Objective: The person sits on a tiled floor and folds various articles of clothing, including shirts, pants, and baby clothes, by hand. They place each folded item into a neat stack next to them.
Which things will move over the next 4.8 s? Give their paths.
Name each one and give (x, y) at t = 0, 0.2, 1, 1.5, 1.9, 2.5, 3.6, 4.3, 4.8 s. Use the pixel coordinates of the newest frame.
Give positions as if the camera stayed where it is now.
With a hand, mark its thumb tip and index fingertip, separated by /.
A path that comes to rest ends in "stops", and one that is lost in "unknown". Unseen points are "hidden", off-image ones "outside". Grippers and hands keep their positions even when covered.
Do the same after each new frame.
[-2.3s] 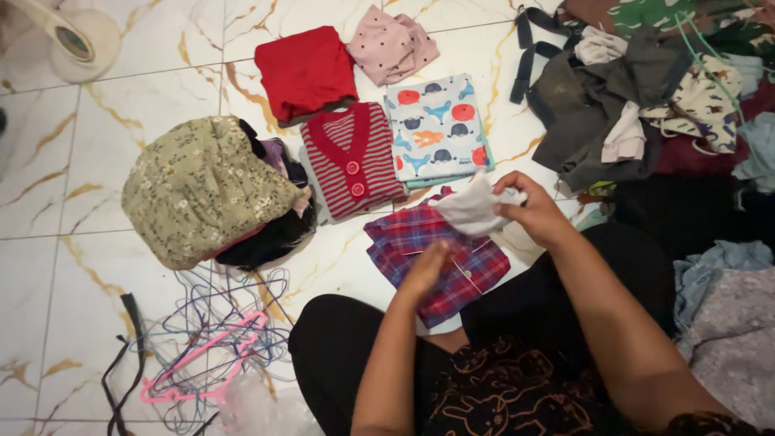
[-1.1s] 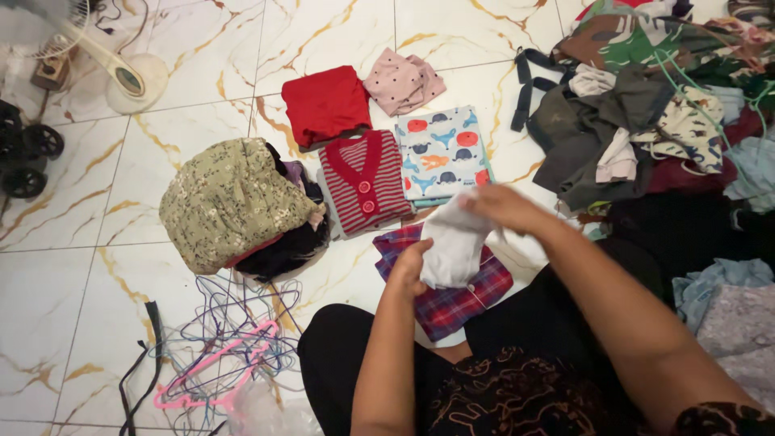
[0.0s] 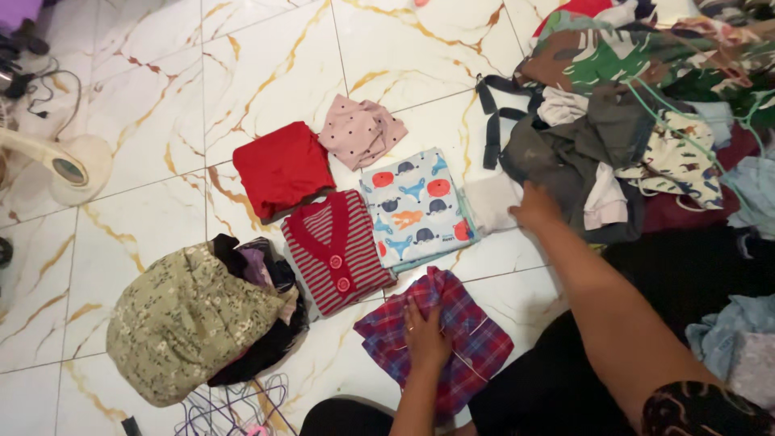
red and blue plaid shirt: (436, 339) (428, 336) (416, 335) (411, 323) (416, 328) (293, 251) (288, 251) (372, 271) (414, 306)
left hand: (447, 331)/(439, 303) (442, 330)/(417, 287) (374, 312)/(337, 279) (418, 359)/(385, 364) (429, 358)/(393, 367) (242, 279)/(229, 255) (219, 235)/(213, 230) (347, 333)/(335, 305) (412, 359)/(411, 352)
right hand: (506, 208)/(520, 184) (477, 231)/(482, 200) (454, 316)/(451, 302) (464, 334)/(463, 329) (463, 343)/(469, 349) (353, 237)/(336, 206) (319, 182)/(317, 161) (422, 280)/(411, 263) (457, 337)/(458, 332)

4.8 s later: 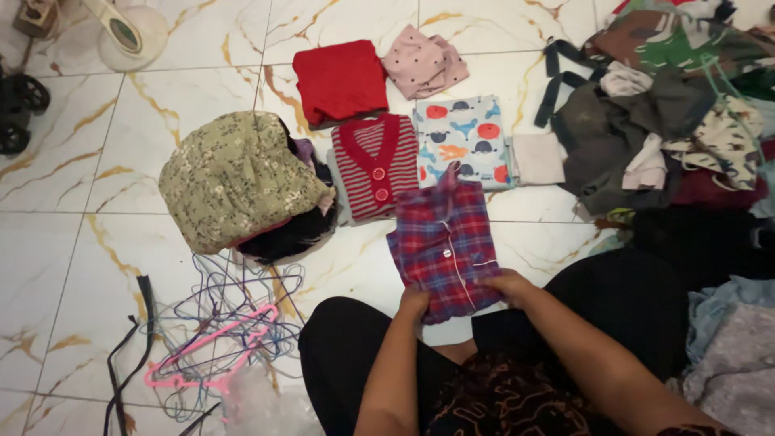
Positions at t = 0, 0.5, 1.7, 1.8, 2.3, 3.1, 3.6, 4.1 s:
red and blue plaid shirt: (446, 248) (500, 283) (459, 246) (459, 246) (471, 246) stops
left hand: (434, 293)/(432, 289) (472, 264)/(484, 245) (424, 284)/(400, 271) (422, 279)/(402, 275) (378, 273)/(357, 273) (478, 256)/(477, 253) (416, 269)/(390, 262) (418, 222)/(414, 220)
right hand: (480, 282)/(480, 281) (530, 272)/(517, 258) (454, 286)/(443, 270) (455, 270)/(460, 266) (635, 221)/(636, 214) (463, 284)/(477, 241) (519, 248)/(525, 228) (535, 257)/(529, 243)

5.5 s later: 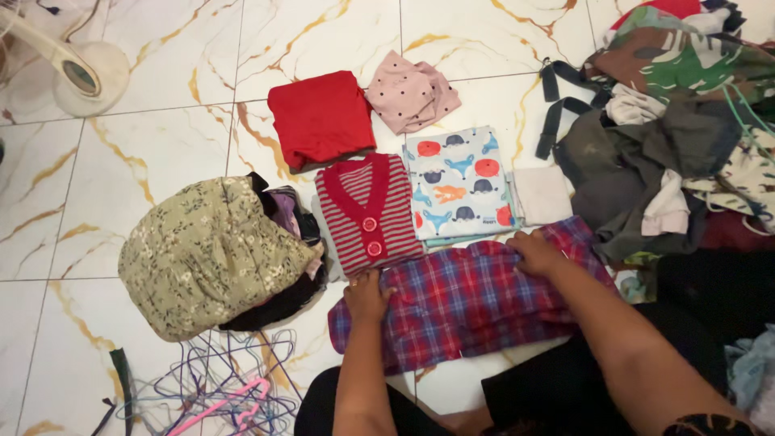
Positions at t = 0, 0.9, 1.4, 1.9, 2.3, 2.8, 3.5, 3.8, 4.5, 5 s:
red and blue plaid shirt: (466, 297) (458, 259) (465, 286) (470, 309) (464, 307) (460, 289) (456, 296) (455, 300) (482, 276) (410, 296)
left hand: (393, 291)/(376, 274) (423, 315)/(394, 280) (396, 347)/(391, 310) (439, 349)/(429, 320) (425, 323)/(412, 298) (409, 301)/(381, 275) (452, 336)/(447, 295) (445, 324)/(441, 295) (460, 306)/(456, 282) (349, 288)/(370, 281)
right hand: (517, 267)/(504, 242) (496, 276)/(506, 241) (519, 273)/(513, 257) (531, 304)/(525, 294) (569, 256)/(591, 233) (574, 232)/(581, 233) (543, 254)/(585, 236) (538, 265)/(561, 260) (574, 218)/(599, 202) (423, 334)/(412, 294)

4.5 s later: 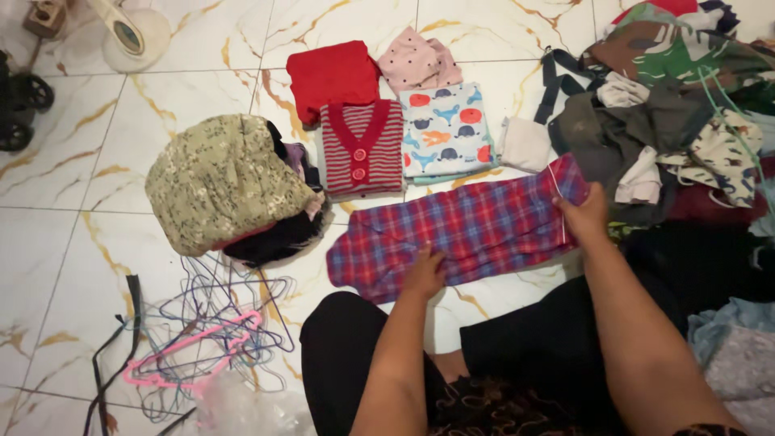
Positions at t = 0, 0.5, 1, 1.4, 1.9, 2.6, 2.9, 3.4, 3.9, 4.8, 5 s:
red and blue plaid shirt: (458, 230) (391, 236) (395, 241) (383, 232) (404, 248) (355, 135) (364, 147) stops
left hand: (444, 273)/(443, 252) (344, 244)/(364, 244) (358, 248)/(342, 244) (383, 226)/(400, 218) (364, 232)/(385, 216) (369, 209)/(350, 184) (401, 256)/(374, 235) (434, 256)/(415, 236) (332, 314)/(324, 316) (385, 314)/(373, 314) (397, 314)/(386, 312)
right hand: (554, 197)/(578, 184) (401, 279)/(396, 245) (446, 236)/(455, 229) (418, 277)/(400, 249) (454, 229)/(452, 227) (410, 186)/(420, 166) (489, 234)/(492, 219) (496, 244)/(493, 234) (512, 239)/(507, 231) (530, 237)/(525, 235) (531, 228)/(525, 227)

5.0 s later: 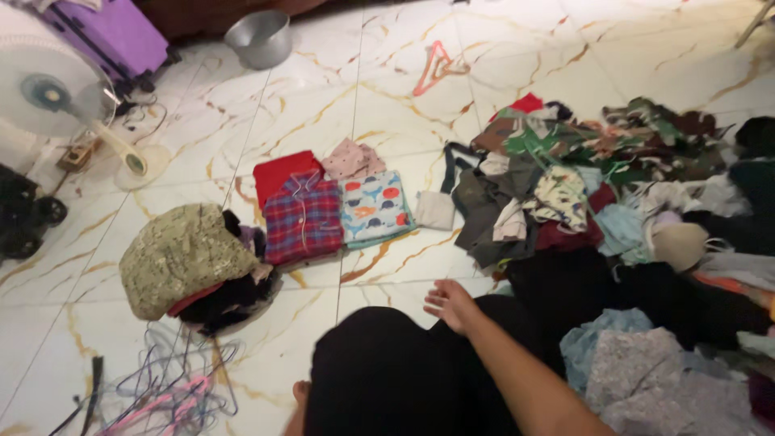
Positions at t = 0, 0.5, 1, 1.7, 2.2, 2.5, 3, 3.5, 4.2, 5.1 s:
black garment: (557, 282) (557, 282) (572, 311) (588, 334) (422, 276) (371, 280) (374, 300) (377, 295) (390, 296) (394, 291)
left hand: (331, 377)/(322, 379) (354, 262)/(354, 262) (537, 326)/(530, 304) (547, 303)/(570, 311) (370, 283)/(386, 275) (334, 275)/(330, 265) (357, 323)/(327, 316) (370, 305)/(363, 303) (364, 314)/(355, 309) (369, 334)/(359, 304)
right hand: (440, 284)/(438, 285) (447, 267)/(445, 269) (531, 352)/(566, 320) (611, 319)/(610, 309) (477, 260)/(453, 262) (426, 250)/(421, 249) (379, 350)/(388, 310) (365, 361)/(380, 305) (446, 287)/(428, 288) (480, 277)/(481, 287)

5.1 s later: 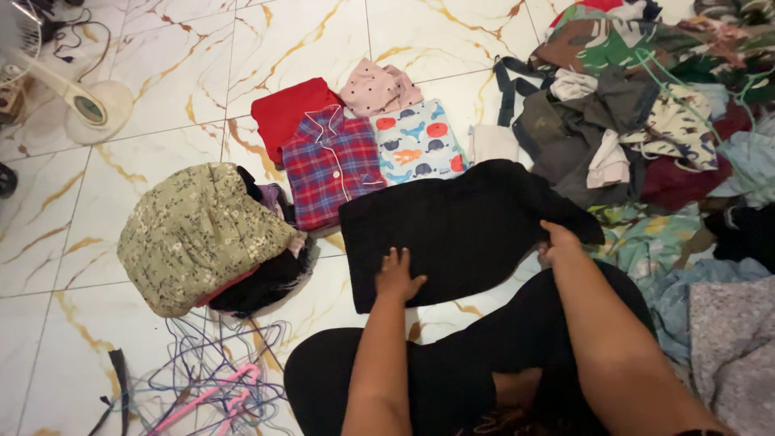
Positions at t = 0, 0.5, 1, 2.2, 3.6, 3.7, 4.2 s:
black garment: (454, 234) (408, 241) (412, 241) (345, 167) (363, 178) stops
pale lilac floral garment: (734, 351) (734, 351) (734, 351) hidden (709, 349) (707, 347) (674, 270)
left hand: (424, 278)/(407, 247) (357, 242)/(371, 252) (384, 262)/(356, 267) (329, 205)/(317, 209) (622, 337)/(623, 317) (627, 337)/(624, 317) (639, 255)/(640, 244)
right hand: (542, 206)/(540, 216) (421, 282)/(416, 256) (459, 252)/(470, 237) (396, 203)/(404, 179) (640, 335)/(678, 322) (642, 332)/(669, 321) (729, 278)/(715, 263)

